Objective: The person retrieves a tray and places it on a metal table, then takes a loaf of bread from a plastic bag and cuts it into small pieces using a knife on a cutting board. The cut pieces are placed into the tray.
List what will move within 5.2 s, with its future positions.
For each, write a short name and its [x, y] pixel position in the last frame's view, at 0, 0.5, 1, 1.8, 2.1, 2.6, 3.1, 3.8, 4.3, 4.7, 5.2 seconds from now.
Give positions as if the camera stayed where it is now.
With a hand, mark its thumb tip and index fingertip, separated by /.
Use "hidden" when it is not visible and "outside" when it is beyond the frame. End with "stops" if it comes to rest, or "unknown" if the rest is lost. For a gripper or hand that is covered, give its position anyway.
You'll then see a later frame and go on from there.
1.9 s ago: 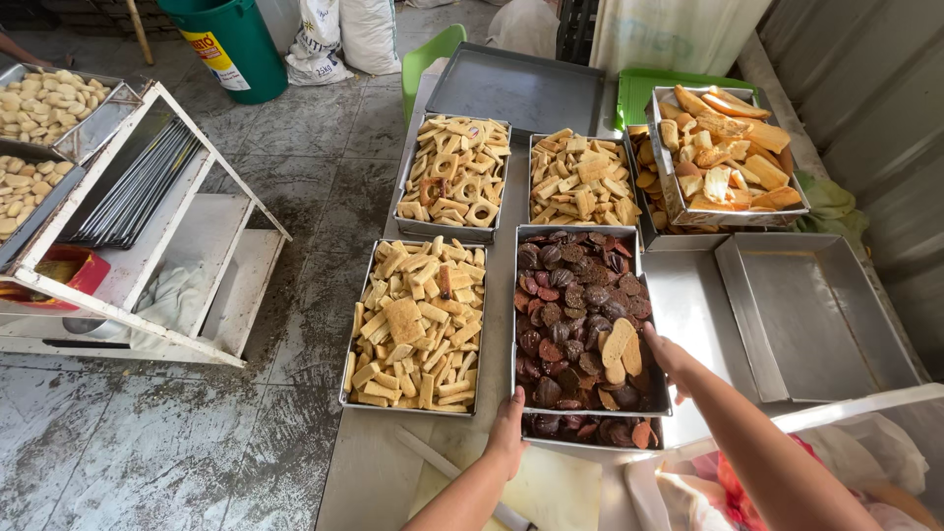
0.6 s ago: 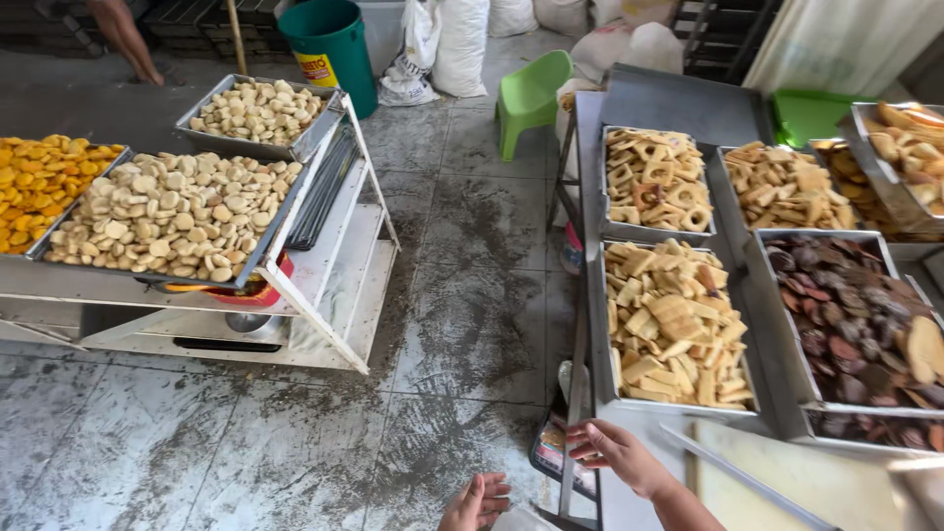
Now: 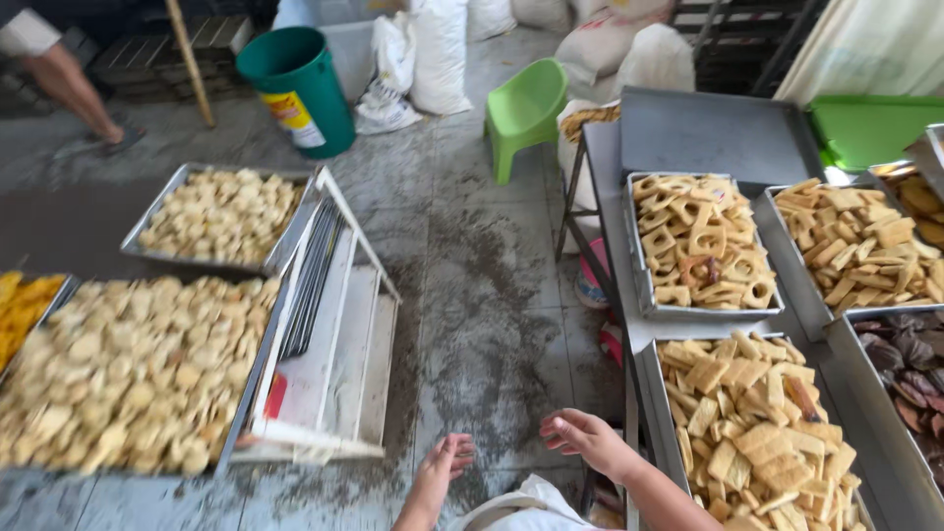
flat dark baking sheet: [715, 139] [715, 139] [715, 139] [705, 138] [692, 156] [647, 110] [619, 118] [554, 123] [449, 189] [390, 210] [337, 219]
left hand: [447, 436]/[468, 439] [481, 269]/[485, 271] [575, 149]/[575, 154] [639, 121]/[642, 124] [628, 125]/[634, 130] [570, 109]/[570, 113] [544, 103]/[555, 105] [529, 85]/[554, 94] [488, 144]/[502, 156] [454, 185]/[463, 192] [412, 233]/[418, 243]
right hand: [556, 417]/[543, 422] [587, 274]/[573, 276] [608, 183]/[608, 186] [623, 200]/[621, 200] [618, 190]/[617, 193] [585, 147]/[585, 153] [574, 148]/[581, 157] [466, 163]/[492, 185] [377, 210]/[390, 223] [337, 229]/[348, 230] [308, 205]/[309, 208]

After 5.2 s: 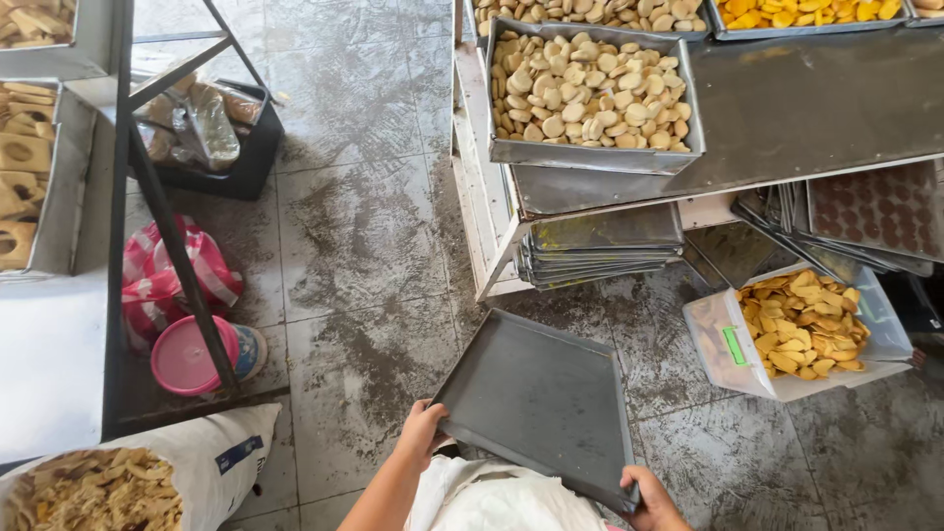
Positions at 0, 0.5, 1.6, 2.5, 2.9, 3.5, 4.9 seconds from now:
flat dark baking sheet: [538, 404] [631, 391] hidden hidden hidden hidden hidden
metal tray of square biscuits with holes: [22, 174] [22, 174] [22, 174] [22, 174] [22, 174] [69, 81] [73, 188]
metal tray of pale rectangular biscuits: [37, 22] [37, 22] [37, 22] [37, 22] [37, 22] outside [68, 10]
left hand: [444, 411]/[442, 402] [532, 401]/[506, 387] [611, 490]/[585, 486] [300, 371]/[305, 365] [160, 220]/[165, 219] [93, 161]/[101, 171] [75, 266]/[78, 275]
right hand: [618, 472]/[617, 470] [677, 460]/[670, 442] [577, 325]/[569, 325] [391, 326]/[389, 321] [271, 126]/[271, 129] outside [127, 91]/[134, 93]

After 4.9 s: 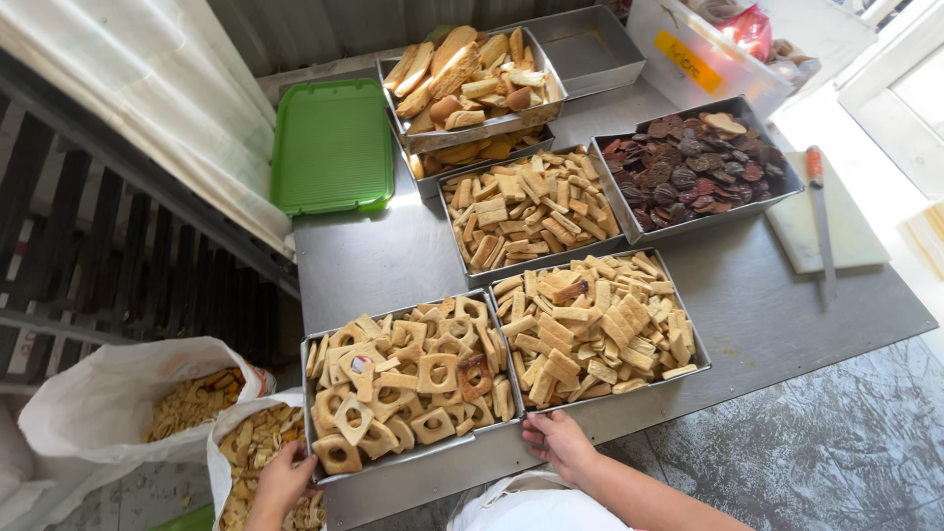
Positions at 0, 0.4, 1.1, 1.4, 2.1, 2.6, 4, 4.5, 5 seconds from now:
metal tray of chocolate cookies with pale biscuits on top: [693, 167] [693, 167] [693, 167] [688, 159] [648, 170] [606, 185] [577, 172] stops
metal tray of square biscuits with holes: [409, 383] [427, 386] [552, 246] stops
metal tray of golden biscuit sticks: [531, 211] [531, 211] [506, 213] [511, 211] [484, 224] [427, 241] hidden hidden [505, 148]
pale cutting board: [826, 214] [826, 214] [826, 214] [826, 214] [826, 214] [826, 214] [903, 187] [789, 211] [788, 195]
long bread knife with orange handle: [820, 218] [820, 218] [820, 218] [820, 218] [820, 218] [820, 218] [820, 218] [800, 221] [802, 212]
left hand: [314, 455]/[310, 448] [340, 395]/[325, 382] [441, 261]/[438, 249] [444, 254]/[444, 245] [410, 260]/[412, 256] [357, 289]/[354, 284] outside [816, 176]/[803, 171] [800, 178]/[790, 175]
right hand: [532, 417]/[534, 419] [675, 363]/[669, 368] [804, 153]/[783, 167] [772, 148]/[757, 158] [724, 163]/[709, 174] [688, 179]/[669, 186] outside outside outside

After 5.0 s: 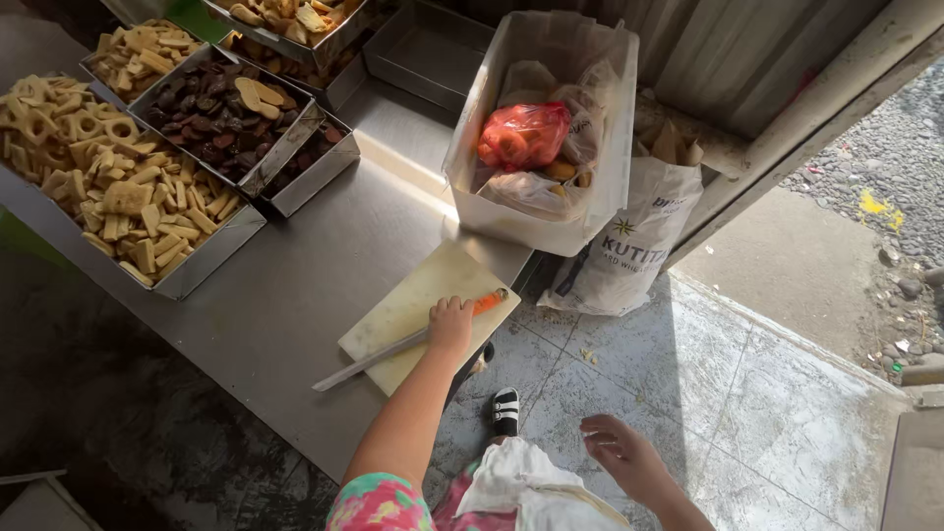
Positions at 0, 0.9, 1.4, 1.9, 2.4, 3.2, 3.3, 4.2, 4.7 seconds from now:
translucent plastic bin of bagged bread: [543, 133] [561, 156] [534, 130] [357, 209] [281, 269] [294, 278] [294, 278] [302, 267] [275, 259]
pale cutting board: [429, 319] [434, 329] [434, 329] [434, 329] [434, 329] [441, 313] [448, 305] [463, 283] [470, 289]
long bread knife with orange handle: [413, 341] [423, 329] [423, 329] [423, 329] [423, 329] [454, 310] [460, 302] [473, 276] [479, 275]
red plastic bag of bread: [524, 136] [519, 158] [491, 149] [307, 221] [253, 278] stops
left hand: [466, 319]/[468, 310] [470, 168]/[446, 165] [435, 135]/[417, 138] [224, 201]/[198, 199] [151, 251]/[122, 247] [426, 399]/[414, 403] [437, 388]/[425, 394] [348, 320]/[319, 300] [396, 348]/[366, 365]
right hand: [594, 449]/[587, 430] [617, 149]/[612, 158] [586, 161]/[571, 159] [429, 250]/[399, 244] [378, 336]/[360, 330] [508, 285]/[502, 275] [513, 278]/[508, 270] [522, 249]/[517, 242] [529, 251]/[519, 240]

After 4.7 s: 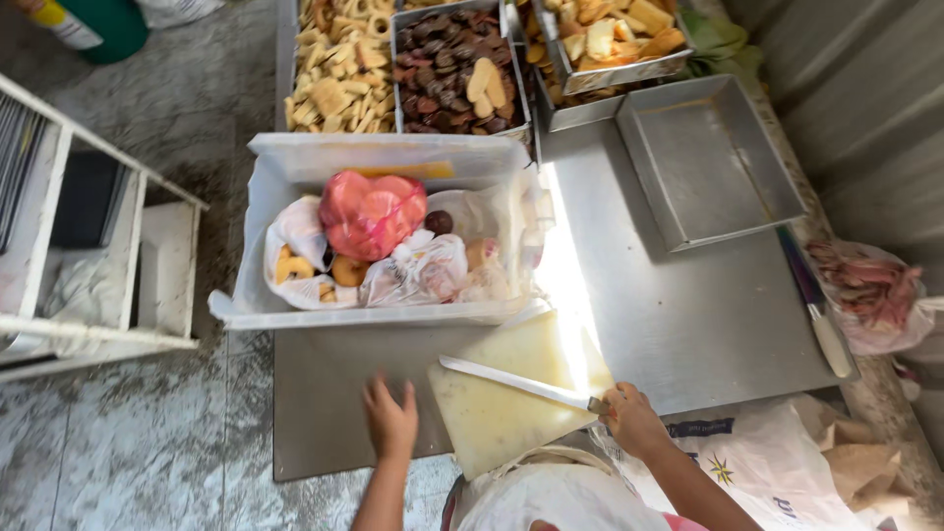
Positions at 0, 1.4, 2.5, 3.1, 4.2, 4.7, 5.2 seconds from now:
pale cutting board: [519, 391] [650, 336] stops
long bread knife with orange handle: [538, 389] [749, 280] [648, 224] [626, 335] [791, 278] [700, 329] [658, 310]
red plastic bag of bread: [372, 214] [372, 214] [372, 214] [378, 200] [666, 229] [651, 273] [649, 271]
left hand: [409, 383]/[378, 371] [558, 330]/[553, 326] [564, 366]/[558, 347] [383, 212]/[379, 207] [639, 215]/[638, 217] [639, 299]/[640, 276] [632, 280]/[628, 280]
right hand: [603, 420]/[605, 400] [742, 334]/[739, 344] [662, 273]/[664, 263] [643, 396]/[648, 392] [768, 360]/[761, 347] [725, 405]/[720, 398] [669, 370]/[676, 375]

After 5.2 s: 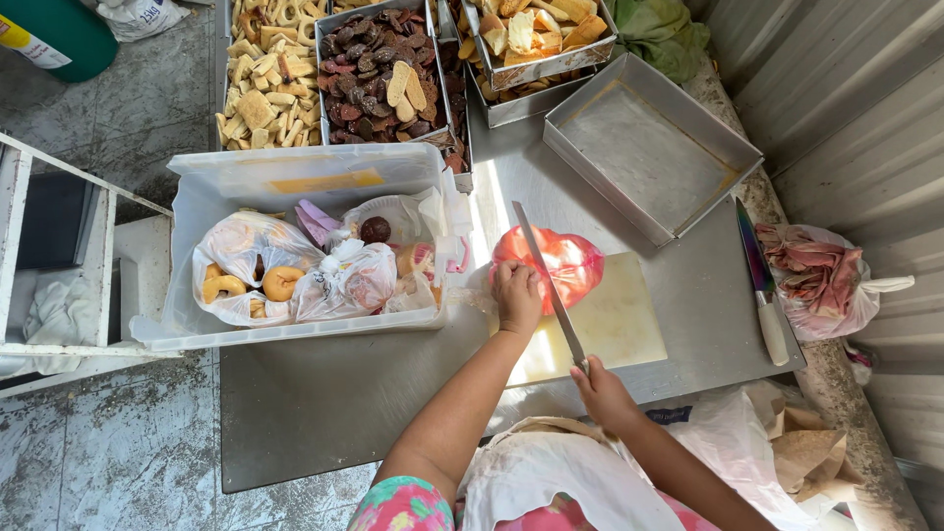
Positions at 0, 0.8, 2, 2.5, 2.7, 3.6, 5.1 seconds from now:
long bread knife with orange handle: [559, 307] [618, 286] [562, 99] [627, 283] [654, 301] [637, 373] [667, 438]
red plastic bag of bread: [550, 268] [546, 201] [536, 203] [550, 216] stops
small bread roll: hidden hidden [509, 241] [532, 266] [541, 260] [594, 317] [602, 313]
left hand: [537, 277]/[533, 277] [520, 202]/[523, 207] [485, 238]/[483, 228] [525, 282]/[529, 251] [527, 268]/[535, 251] [602, 341]/[590, 304] [585, 320]/[590, 293]
right hand: [569, 366]/[579, 371] [624, 353]/[632, 359] [576, 178]/[594, 170] [645, 350]/[659, 348] [665, 375]/[675, 371] [659, 445]/[668, 441] [695, 518]/[703, 518]

